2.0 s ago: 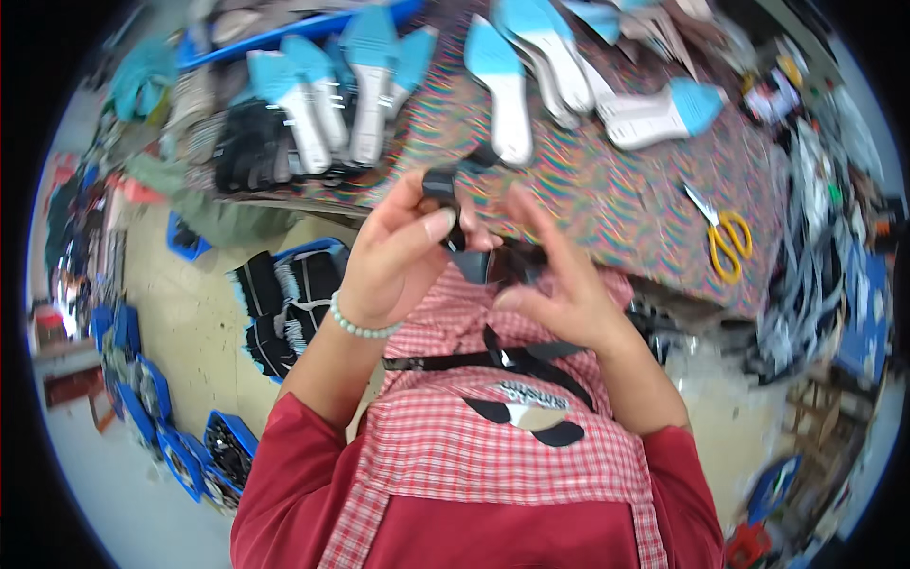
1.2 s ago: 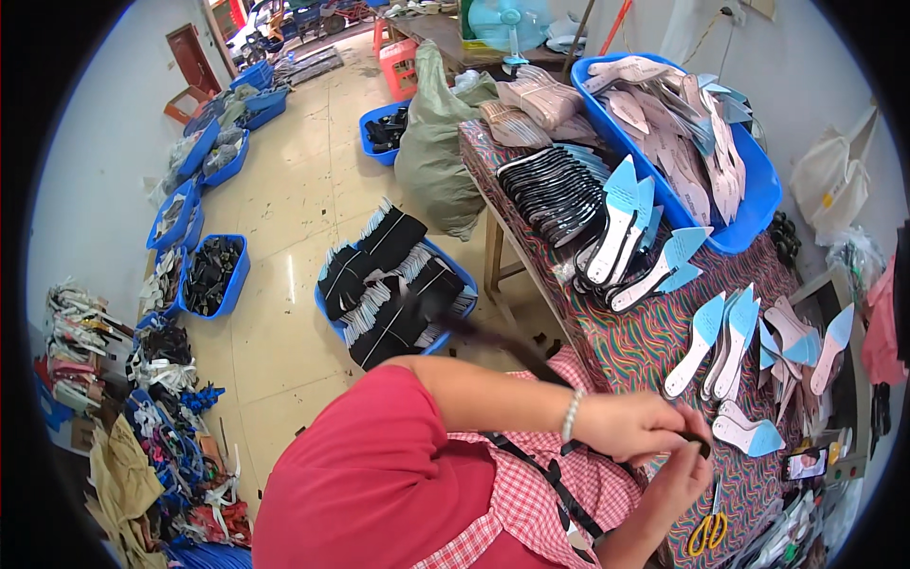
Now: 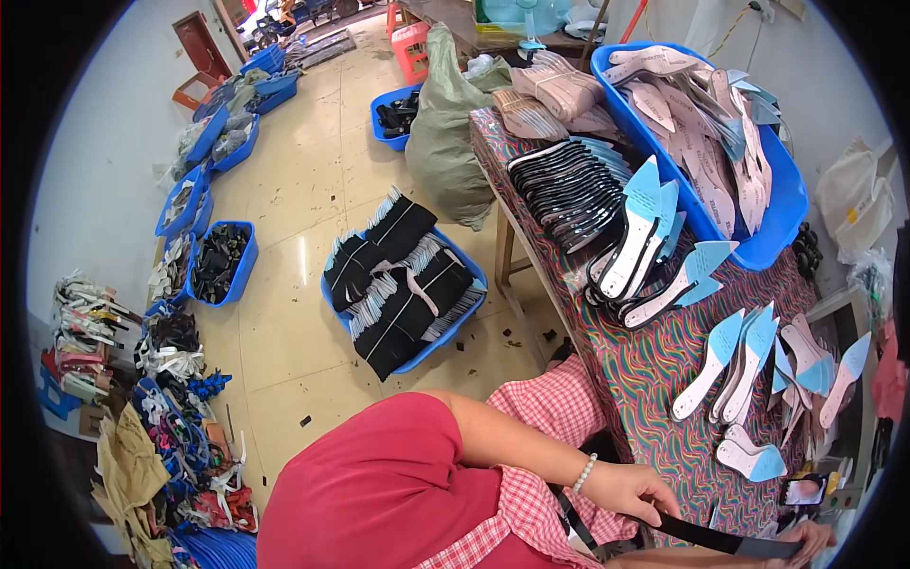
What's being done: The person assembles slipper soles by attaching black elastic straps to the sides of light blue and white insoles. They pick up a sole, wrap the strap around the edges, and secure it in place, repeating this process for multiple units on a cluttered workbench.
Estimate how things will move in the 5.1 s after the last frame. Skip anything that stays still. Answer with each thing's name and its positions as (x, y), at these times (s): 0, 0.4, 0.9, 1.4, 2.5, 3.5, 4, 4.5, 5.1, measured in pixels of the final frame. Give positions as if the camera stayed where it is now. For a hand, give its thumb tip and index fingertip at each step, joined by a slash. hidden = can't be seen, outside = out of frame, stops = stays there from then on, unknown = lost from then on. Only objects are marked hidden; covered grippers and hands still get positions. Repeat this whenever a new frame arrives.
black strap: (711, 538) (708, 548) (723, 544) (700, 544) (680, 429) (700, 461) (685, 470) (686, 479) (679, 447)
left hand: (653, 524)/(670, 523) (654, 538)/(659, 538) (651, 554)/(678, 546) (643, 546)/(659, 534) (655, 437)/(675, 417) (661, 468)/(673, 465) (660, 472)/(671, 471) (645, 430)/(652, 427) (667, 434)/(688, 401)

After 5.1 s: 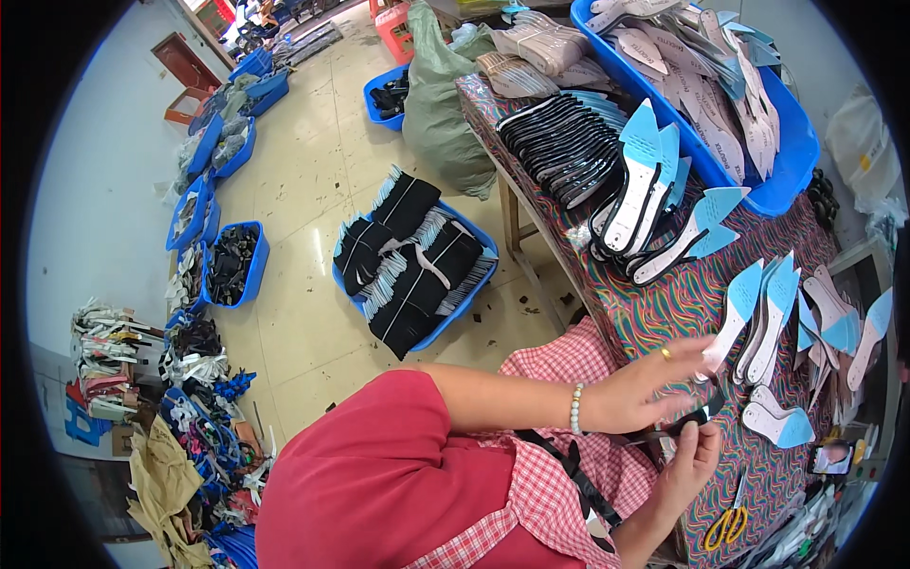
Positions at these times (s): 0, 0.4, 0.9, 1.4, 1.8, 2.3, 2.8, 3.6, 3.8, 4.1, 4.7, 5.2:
black strap: (700, 413) (701, 408) (701, 427) (706, 420) (689, 404) (665, 411) (655, 423) (654, 424) (648, 420) (659, 413) (649, 431) (655, 473)
left hand: (685, 399)/(707, 362) (674, 423)/(664, 430) (665, 434)/(657, 445) (650, 431)/(675, 415) (662, 421)/(650, 438) (648, 439)/(632, 445) (637, 442)/(648, 449) (634, 432)/(641, 436) (630, 426)/(631, 435) (651, 414)/(660, 416) (660, 447)/(657, 451) (556, 339)/(518, 362)
right hand: (691, 427)/(692, 422) (698, 422)/(701, 418) (735, 437)/(736, 424) (734, 424)/(735, 418) (666, 431)/(685, 419) (692, 427)/(696, 417) (677, 433)/(681, 427) (668, 432)/(665, 429) (750, 433)/(749, 429) (677, 425)/(687, 418) (707, 446)/(702, 440) (755, 562)/(750, 560)

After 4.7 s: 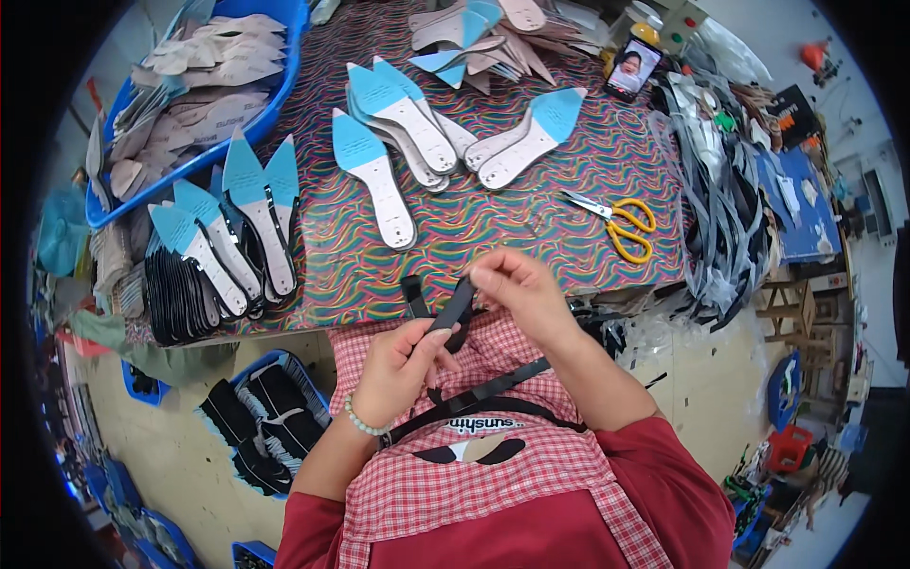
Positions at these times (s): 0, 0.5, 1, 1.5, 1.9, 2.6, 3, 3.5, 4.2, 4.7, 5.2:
black strap: (452, 310) (498, 324) (519, 369) (489, 263) (511, 298) (457, 355) (457, 355) (457, 355) (452, 290) (471, 287) (458, 304)
blue and white insole: (374, 176) (374, 176) (374, 176) (374, 176) (377, 176) (404, 167) (407, 206) (566, 277) (259, 279) (380, 277) (388, 281)
blue and white insole: hidden hidden hidden hidden hidden (415, 225) (360, 148) (438, 165) (424, 179) stops
left hand: (442, 337)/(455, 332) (266, 437)/(286, 467) (133, 443)/(109, 388) (468, 313)/(427, 247) (349, 142)/(318, 140) (391, 179)/(403, 118) (401, 141)/(426, 144) (466, 89)/(449, 43) (228, 250)/(234, 217) (398, 272)/(397, 253) (408, 280)/(402, 261)
right hand: (477, 271)/(470, 271) (705, 198)/(699, 204) (578, 353)/(578, 352) (481, 271)/(463, 254) (537, 247)/(521, 228) (445, 253)/(414, 232) (455, 279)/(439, 254) (575, 312)/(575, 294) (428, 201)/(415, 191) (447, 267)/(444, 256) (435, 272)/(439, 263)

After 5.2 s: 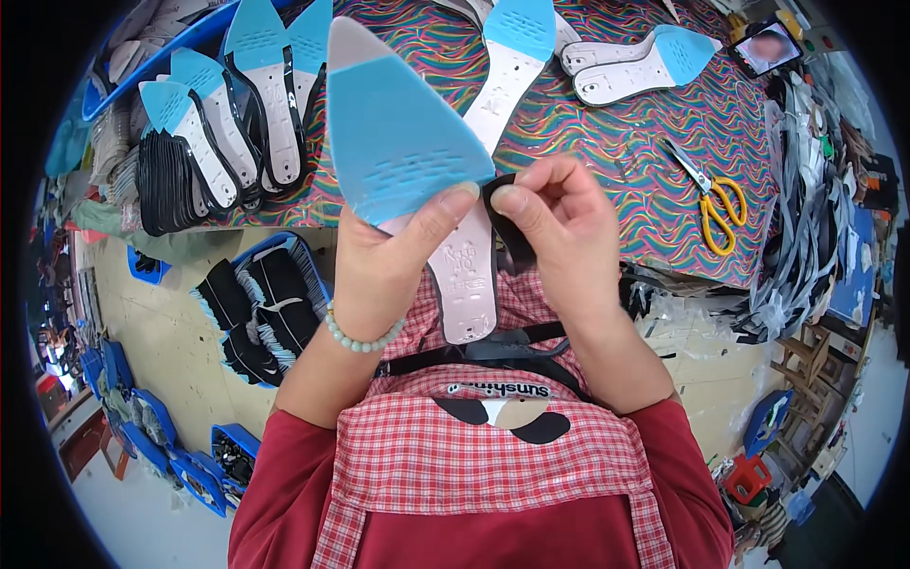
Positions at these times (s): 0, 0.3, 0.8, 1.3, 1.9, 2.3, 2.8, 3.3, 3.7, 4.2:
black strap: (509, 235) (483, 275) (493, 252) (529, 234) (486, 202) (505, 150) (592, 204) (483, 211) (472, 235) (476, 224)
blue and white insole: (427, 192) (445, 189) (388, 189) (494, 162) (337, 185) (414, 154) (486, 269) (436, 223) (442, 245) (400, 210)
left hand: (458, 199)/(456, 169) (478, 176)/(506, 135) (386, 117)/(458, 82) (510, 185)/(521, 157) (325, 120)/(377, 132) (421, 183)/(459, 168) (505, 286)/(490, 257) (462, 186)/(476, 141) (415, 145)/(479, 152) (426, 186)/(453, 188)
right hand: (501, 197)/(510, 184) (499, 194)/(492, 188) (492, 257)/(493, 255) (535, 177)/(551, 166) (506, 247)/(514, 193) (538, 215)/(545, 174) (622, 270)/(628, 141) (479, 237)/(498, 218) (484, 271)/(518, 254) (519, 248)/(507, 245)

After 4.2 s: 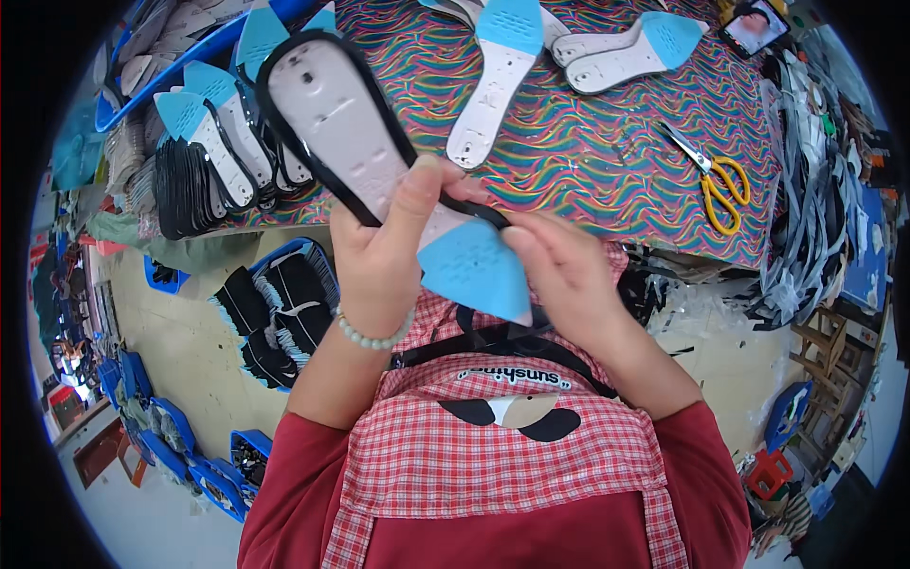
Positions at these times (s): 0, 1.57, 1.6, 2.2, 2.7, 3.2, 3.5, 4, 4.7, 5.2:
black strap: (476, 211) (579, 81) (579, 81) (579, 81) (579, 81) (579, 79) (578, 169) (617, 241) (557, 228) (556, 225)
blue and white insole: (398, 192) (419, 46) (435, 75) (444, 148) (431, 223) (297, 75) stops
blue and white insole: (500, 71) (500, 71) (500, 71) (500, 71) (500, 71) (500, 71) (500, 71) (500, 71) (442, 163) (335, 407)
yellow-handled scissors: (712, 175) (710, 260) (686, 276) (651, 229) (709, 193) stops
left hand: (421, 170)/(448, 173) outside (474, 12)/(515, 18) (458, 126)/(499, 130) (329, 136)/(425, 48) (298, 187)/(306, 157) (450, 252)/(439, 145) (582, 241)/(565, 235) (478, 168)/(450, 116) (558, 234)/(588, 211)
right hand: (516, 227)/(506, 227) (679, 254)/(705, 203) (653, 273)/(680, 208) (634, 235)/(665, 186) (529, 226)/(536, 224) (524, 144)/(538, 116) (557, 190)/(557, 171) (759, 185)/(759, 156) (604, 180)/(591, 169) (658, 210)/(654, 213)

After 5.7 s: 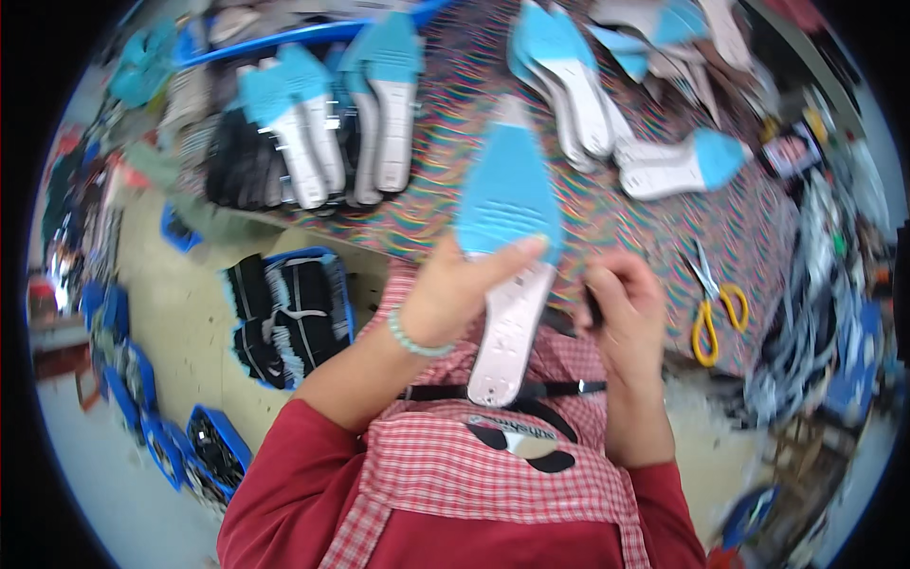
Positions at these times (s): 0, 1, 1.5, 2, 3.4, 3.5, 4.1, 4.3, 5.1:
black strap: (593, 307) (565, 289) (583, 274) (575, 325) (553, 274) (558, 286) (596, 306) (628, 322) (584, 308)
blue and white insole: (512, 256) (524, 260) (565, 223) (520, 257) (450, 217) (452, 218) (561, 315) (564, 326) (554, 303)
left hand: (536, 246)/(539, 235) (537, 266)/(534, 239) (570, 200)/(600, 189) (511, 223)/(563, 213) (457, 167)/(492, 192) (455, 167)/(486, 193) (535, 315)/(545, 288) (565, 350)/(578, 322) (560, 260)/(572, 230)
right hand: (589, 273)/(586, 265) (564, 273)/(574, 266) (578, 246)/(567, 219) (568, 312)/(560, 309) (550, 310)/(571, 272) (539, 325)/(563, 286) (592, 340)/(599, 296) (607, 353)/(628, 282) (556, 305)/(571, 296)

